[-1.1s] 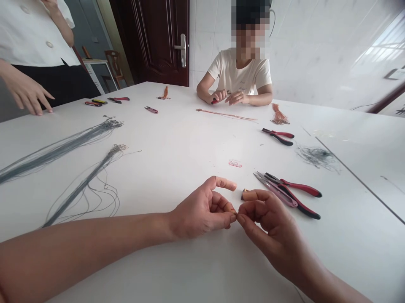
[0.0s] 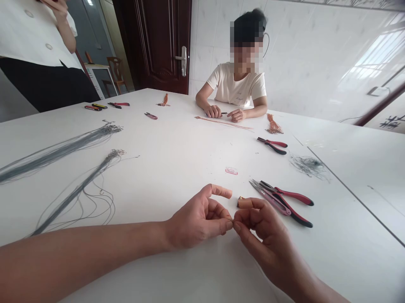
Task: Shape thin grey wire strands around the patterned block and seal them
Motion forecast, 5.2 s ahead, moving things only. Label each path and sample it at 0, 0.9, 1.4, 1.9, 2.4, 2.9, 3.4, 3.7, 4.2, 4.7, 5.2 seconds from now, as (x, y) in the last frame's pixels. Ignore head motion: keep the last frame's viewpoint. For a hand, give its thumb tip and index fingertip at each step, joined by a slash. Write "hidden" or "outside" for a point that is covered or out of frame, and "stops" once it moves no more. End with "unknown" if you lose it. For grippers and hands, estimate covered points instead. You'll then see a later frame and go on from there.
gold and dark red patterned lighter: (244, 205) (263, 214) (254, 217) (258, 216) (258, 216) (260, 224) (270, 212) (267, 211) (264, 211) stops
thin grey wire strand: (234, 224) (249, 251) (246, 252) (241, 249) (240, 250) (239, 249) (250, 234) (256, 236) (268, 261) (267, 263) (263, 257)
left hand: (234, 224)/(230, 199) (233, 219)/(227, 193) (232, 218)/(228, 195) (227, 216)/(225, 193) (226, 218)/(224, 196) (228, 218)/(225, 197) (246, 199)/(240, 180) (253, 194)/(246, 179) (255, 195)/(248, 182) (254, 198)/(248, 183) (253, 199)/(247, 185)
right hand: (238, 223)/(237, 211) (245, 213)/(247, 193) (234, 212)/(240, 202) (234, 212)/(239, 205) (239, 210)/(231, 204) (262, 200)/(239, 206) (270, 189)/(249, 209) (265, 189)/(254, 208) (263, 192)/(254, 208) (260, 194)/(255, 210) (260, 195)/(254, 211)

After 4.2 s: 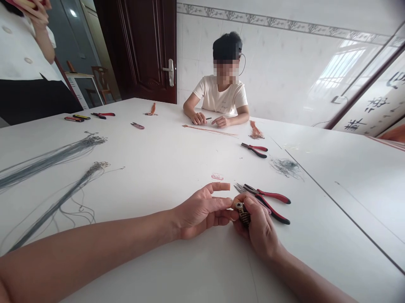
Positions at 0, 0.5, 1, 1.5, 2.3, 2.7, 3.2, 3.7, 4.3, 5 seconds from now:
gold and dark red patterned lighter: (244, 214) (243, 216) (241, 216) (239, 216) (234, 206) stops
thin grey wire strand: (249, 261) (248, 264) (244, 258) (245, 255) (238, 241) (235, 245) (235, 244) (234, 244) (228, 234) (250, 224)
left hand: (235, 199)/(231, 187) (234, 201)/(231, 188) (234, 203)/(230, 190) (233, 203)/(230, 190) (226, 201)/(222, 184) (228, 203)/(222, 187) (229, 207)/(224, 191) (227, 216)/(226, 196) (228, 213)/(225, 195) (221, 204)/(222, 190)
right hand: (244, 196)/(237, 211) (241, 198)/(237, 213) (241, 199)/(237, 214) (241, 199)/(237, 218) (236, 205)/(233, 197) (236, 209)/(236, 197) (232, 209)/(234, 202) (229, 214)/(231, 208) (227, 215)/(226, 210) (253, 193)/(257, 187)

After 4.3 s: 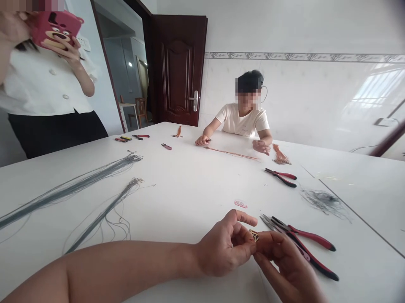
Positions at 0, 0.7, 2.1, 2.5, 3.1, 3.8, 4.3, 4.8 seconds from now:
thin grey wire strand: (261, 274) (287, 266) outside hidden hidden hidden hidden hidden
thin grey wire strand: hidden hidden hidden hidden hidden (143, 198) (134, 181) (155, 129)
left hand: (260, 248)/(255, 226) (252, 236)/(251, 219) (250, 247)/(258, 238) (251, 249)/(257, 241) (241, 239)/(244, 215) (155, 192)/(163, 179) (155, 154)/(154, 150) (173, 34)/(164, 10)
right hand: (258, 250)/(256, 244) (289, 229)/(293, 222) outside unknown

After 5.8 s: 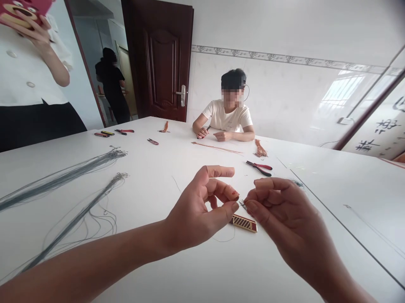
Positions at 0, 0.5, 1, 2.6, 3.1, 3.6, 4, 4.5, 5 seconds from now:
gold and dark red patterned lighter: (244, 223) (244, 223) (244, 223) (244, 223) (244, 223) (244, 223) (244, 223) (236, 218) (243, 219)
thin grey wire strand: (223, 241) (225, 240) (226, 242) (254, 286) (255, 284) (235, 262) (233, 255) (230, 238) (232, 250)
left hand: (236, 206)/(232, 176) (235, 204)/(227, 182) (235, 208)/(230, 187) (231, 232)/(231, 213) (232, 242)/(235, 222) (230, 223)/(227, 211) (227, 216)/(225, 206) (227, 215)/(225, 205) (225, 211)/(222, 202)
right hand: (251, 203)/(255, 192) (243, 204)/(245, 194) (243, 209)/(245, 194) unknown

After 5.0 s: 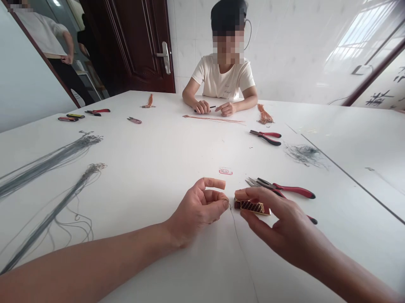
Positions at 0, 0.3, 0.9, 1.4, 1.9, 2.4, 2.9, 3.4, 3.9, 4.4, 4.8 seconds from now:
gold and dark red patterned lighter: (252, 206) (253, 208) (253, 208) (253, 208) (270, 203) (252, 212) (254, 205) (257, 212) (256, 214) stops
thin grey wire strand: (242, 251) (245, 254) (245, 253) (240, 245) (240, 247) (241, 250) (242, 249) (239, 242) (237, 238) (234, 230) (244, 247)
left hand: (229, 201)/(223, 188) (235, 208)/(232, 195) (229, 202)/(223, 185) (224, 196)/(219, 182) (228, 200)/(222, 187) (237, 208)/(231, 193) (228, 205)/(225, 189) (228, 206)/(224, 192) (230, 206)/(224, 195) (228, 208)/(223, 196) (233, 204)/(226, 190)
right hand: (248, 210)/(238, 199) (246, 215)/(237, 204) (268, 189)/(263, 186) (263, 197)/(257, 187) (262, 192)/(250, 179) (237, 213)/(237, 194) (239, 205)/(239, 197) (253, 193)/(236, 202) (249, 190)/(235, 211) (253, 190)/(238, 217) (251, 193)/(241, 219)

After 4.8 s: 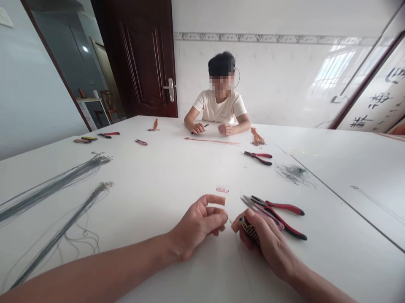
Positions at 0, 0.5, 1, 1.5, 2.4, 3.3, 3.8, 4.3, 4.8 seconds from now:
gold and dark red patterned lighter: (249, 230) (249, 231) (249, 232) (248, 232) (247, 232) (252, 236) (249, 235) (246, 234) (258, 230)
thin grey wire strand: (239, 259) (252, 281) (256, 283) (253, 283) (252, 282) (239, 271) (243, 275) (247, 278) (248, 281)
left hand: (229, 218)/(223, 206) (232, 216)/(228, 206) (235, 218)/(231, 208) (235, 219)/(231, 209) (234, 220)/(230, 209) (233, 222)/(227, 210) (234, 225)/(227, 213) (232, 220)/(227, 210) (229, 220)/(227, 210)
right hand: (244, 208)/(237, 234) (244, 212)/(242, 239) (246, 214)/(244, 241) (245, 215)/(246, 242) (243, 212)/(244, 241) (244, 214)/(245, 246) (244, 220)/(250, 247) (242, 211)/(240, 241) (248, 205)/(243, 222)

